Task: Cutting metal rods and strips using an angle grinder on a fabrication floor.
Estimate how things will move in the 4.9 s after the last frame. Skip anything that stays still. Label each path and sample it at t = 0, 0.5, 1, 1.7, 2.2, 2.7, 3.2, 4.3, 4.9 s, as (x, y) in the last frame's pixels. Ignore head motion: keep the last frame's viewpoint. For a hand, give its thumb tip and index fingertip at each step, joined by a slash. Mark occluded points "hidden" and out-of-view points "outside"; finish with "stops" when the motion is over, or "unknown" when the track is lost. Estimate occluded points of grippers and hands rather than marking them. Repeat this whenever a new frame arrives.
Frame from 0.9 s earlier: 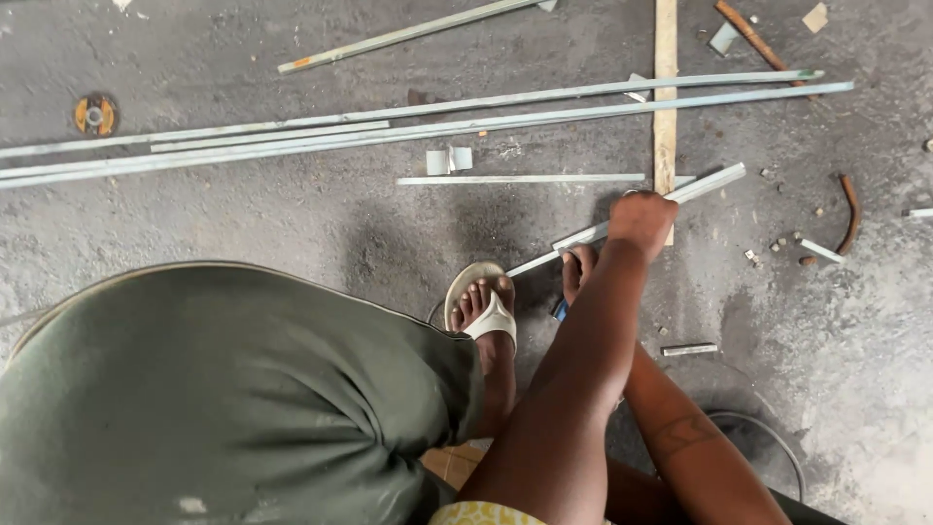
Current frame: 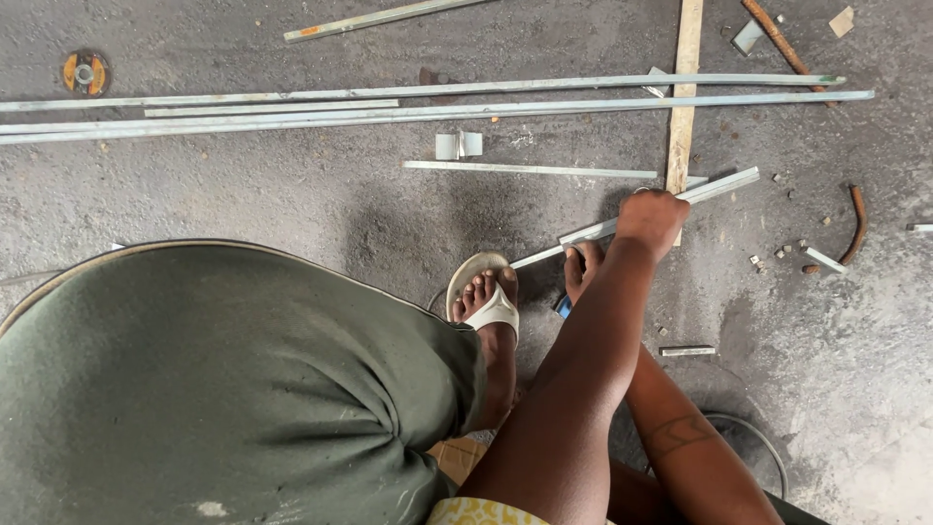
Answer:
short grey metal strip: (657, 206) (654, 210) (655, 205) (652, 201) (647, 197) (655, 181) (670, 207) (458, 201) (458, 244)
longer grey metal strip: (636, 222) (632, 224) (634, 221) (629, 218) (625, 214) (633, 199) (646, 223) (728, 179) (693, 230)
left hand: (663, 219)/(668, 219) (660, 222)/(665, 220) (667, 216)/(673, 214) (659, 217)/(667, 212) (655, 209)/(663, 203) (671, 199)/(674, 198) (665, 203)/(663, 191) (448, 202)/(441, 194) (643, 251)/(650, 230)
right hand: (567, 250)/(577, 245) (558, 263)/(564, 274) (573, 246)/(581, 246) (565, 244)/(571, 240) (563, 249)/(564, 250) (598, 266)/(605, 261) (633, 275)/(642, 267) (730, 194)/(727, 194) (710, 219)/(708, 230)

